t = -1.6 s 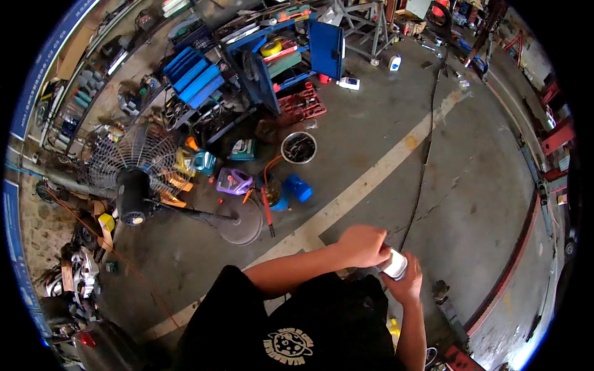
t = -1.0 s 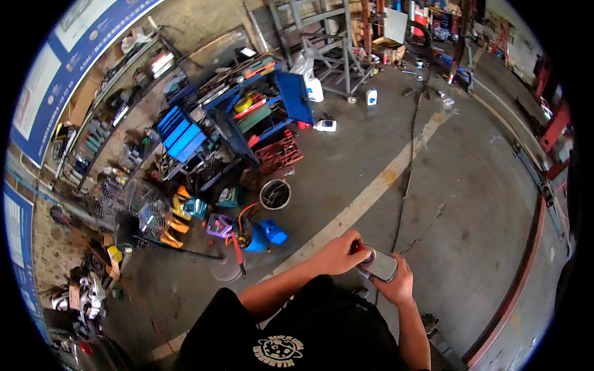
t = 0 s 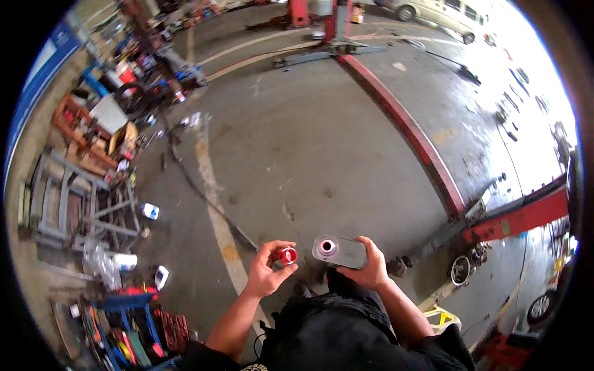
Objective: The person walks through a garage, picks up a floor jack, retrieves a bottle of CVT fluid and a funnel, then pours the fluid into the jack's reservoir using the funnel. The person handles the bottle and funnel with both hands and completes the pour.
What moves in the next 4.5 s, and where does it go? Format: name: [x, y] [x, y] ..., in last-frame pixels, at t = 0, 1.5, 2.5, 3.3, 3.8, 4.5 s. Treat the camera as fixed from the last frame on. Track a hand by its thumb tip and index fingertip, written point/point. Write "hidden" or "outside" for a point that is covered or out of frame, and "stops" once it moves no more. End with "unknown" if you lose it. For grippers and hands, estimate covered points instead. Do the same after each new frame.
metal transmission fluid can: [341, 252] [462, 97] [475, 65] [480, 57] [487, 60] [491, 60]
red screw cap: [288, 255] [426, 69] [448, 43] [454, 44] [469, 46] [478, 54]
left hand: [296, 267]/[286, 244] [428, 72]/[427, 69] [449, 45]/[449, 43] [455, 46]/[454, 44] [470, 47]/[470, 47] [479, 54]/[478, 54]
right hand: [340, 268]/[355, 238] [460, 98]/[468, 99] [474, 65]/[479, 67] [478, 57]/[483, 59] [485, 60]/[489, 62] [490, 60]/[493, 61]

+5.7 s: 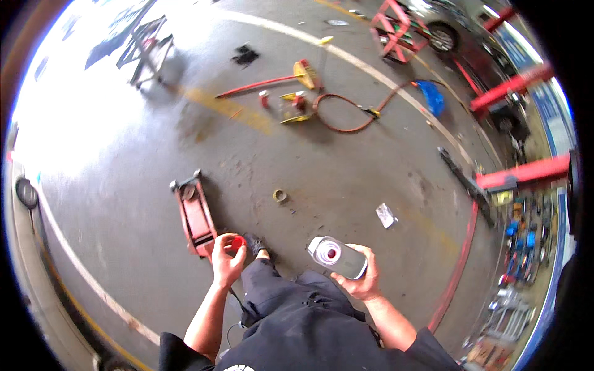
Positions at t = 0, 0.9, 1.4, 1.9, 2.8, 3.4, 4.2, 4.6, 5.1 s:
metal transmission fluid can: [338, 258] [440, 308] [467, 304] [485, 290] [503, 289] [515, 282] [518, 281] [523, 270] [527, 258]
red screw cap: [238, 243] [417, 246] [464, 242] [479, 233] [506, 243] [510, 249] [516, 255] [519, 249] [519, 240]
left hand: [243, 247]/[235, 237] [419, 252]/[418, 243] [464, 246]/[465, 240] [479, 237]/[478, 231] [505, 245]/[506, 243] [509, 252]/[509, 249] [516, 257]/[515, 255] [519, 251]/[519, 248] [519, 241]/[519, 239]
right hand: [333, 275]/[354, 248] [436, 313]/[446, 313] [465, 306]/[469, 313] [483, 292]/[486, 296] [502, 287]/[503, 294] [514, 282]/[514, 286] [518, 280]/[518, 284] [523, 272]/[524, 273] [526, 259]/[527, 260]

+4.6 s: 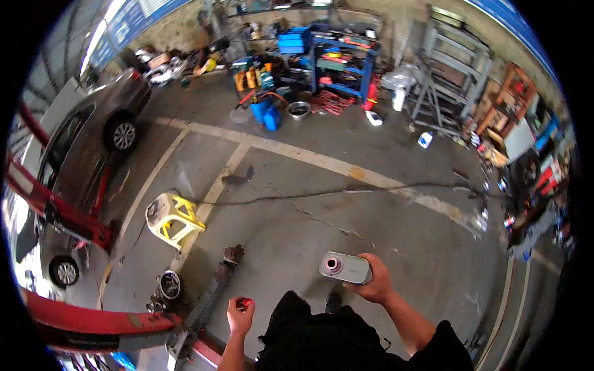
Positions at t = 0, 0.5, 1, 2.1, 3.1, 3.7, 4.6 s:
metal transmission fluid can: [345, 268] [301, 173] [249, 117] [187, 79] [206, 59] [217, 60] [222, 57]
red screw cap: [245, 303] [232, 240] [208, 184] [165, 109] [203, 56] [245, 61] [256, 66]
left hand: [253, 304]/[244, 300] [236, 237]/[231, 239] [210, 181]/[206, 184] [167, 107]/[165, 109] [206, 54]/[205, 55] [250, 59]/[248, 60] [261, 66]/[260, 65]
right hand: [347, 284]/[360, 258] [302, 184]/[309, 162] [251, 123]/[254, 110] [188, 81]/[190, 74] [204, 61]/[210, 57] [213, 62]/[219, 59] [218, 57]/[221, 56]

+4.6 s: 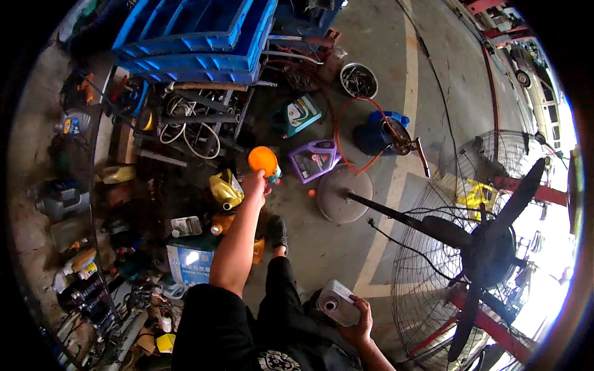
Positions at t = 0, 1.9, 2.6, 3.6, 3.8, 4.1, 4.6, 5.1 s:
metal transmission fluid can: [338, 304] [503, 250] [532, 148] [536, 113] [538, 116] [539, 118] [542, 126] [543, 137]
red screw cap: [266, 188] [522, 184] [531, 92] [525, 71] [530, 76] [534, 87] [538, 100] [541, 109]
orange plastic funnel: [263, 160] [527, 174] [531, 88] [526, 75] [531, 80] [535, 83] [539, 95] [541, 113]
left hand: [263, 169]/[264, 174] [526, 172]/[524, 178] [532, 86]/[531, 90] [526, 71]/[525, 72] [531, 77]/[530, 77] [535, 80]/[535, 81] [539, 91]/[539, 92] [541, 110]/[541, 111]
right hand: [333, 318]/[355, 303] [501, 253]/[506, 255] [531, 150]/[535, 154] [536, 112]/[538, 117] [538, 115]/[540, 120] [539, 117]/[540, 122] [541, 125]/[543, 130] [543, 136]/[544, 140]

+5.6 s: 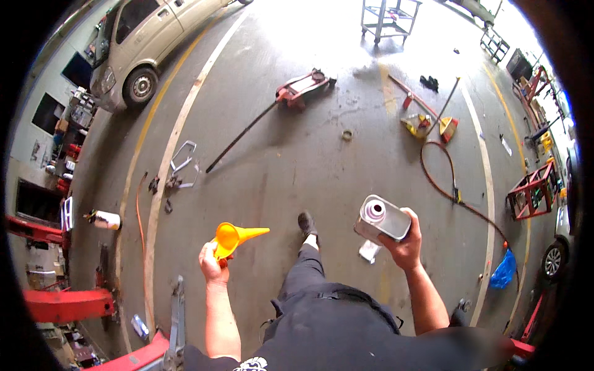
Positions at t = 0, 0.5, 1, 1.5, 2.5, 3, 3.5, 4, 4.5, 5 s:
metal transmission fluid can: [381, 221] [349, 80] [326, 49] [320, 70] [323, 80] [325, 80] [319, 78] [317, 79] [306, 75] [300, 74]
orange plastic funnel: [231, 238] [258, 107] [267, 80] [279, 76] [283, 83] [284, 83] stops
left hand: [213, 242]/[220, 240] [249, 105]/[252, 105] [258, 79]/[260, 81] [271, 74]/[273, 75] [279, 77]/[279, 80] [280, 78]/[280, 80] [282, 79]/[283, 81] stops
right hand: [381, 237]/[399, 211] [352, 88]/[363, 75] [326, 55]/[331, 44] [320, 73]/[325, 64] [326, 80]/[328, 74] [327, 79]/[330, 72] [322, 79]/[324, 70] [319, 81]/[321, 69] [310, 79]/[304, 67] [305, 78]/[297, 67]

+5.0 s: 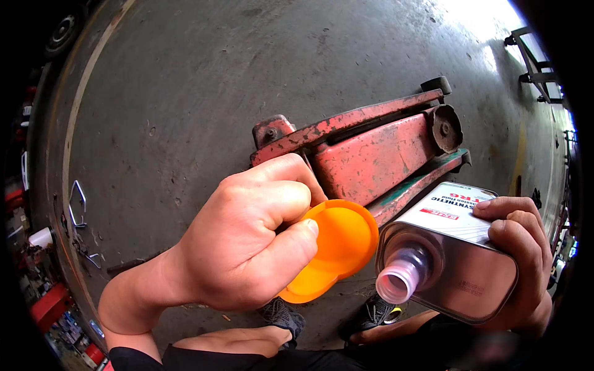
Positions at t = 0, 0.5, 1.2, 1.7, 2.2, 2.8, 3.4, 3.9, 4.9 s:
metal transmission fluid can: [447, 255] [444, 265] [445, 266] [444, 271] [445, 278] [450, 277] [455, 278] [459, 278] [441, 295]
left hand: [306, 235]/[301, 238] [305, 239]/[302, 241] [309, 237]/[302, 241] [309, 237]/[299, 242] [312, 238]/[302, 244] [313, 237]/[304, 242] [308, 238]/[299, 243] [309, 236]/[306, 240] [310, 240]/[286, 241]
right hand: [443, 294]/[497, 222] [455, 287]/[490, 237] [435, 288]/[491, 235] [447, 295]/[483, 240] [442, 297]/[473, 248] [445, 294]/[475, 245] [442, 300]/[490, 245] [447, 306]/[516, 244] [442, 312]/[467, 273]

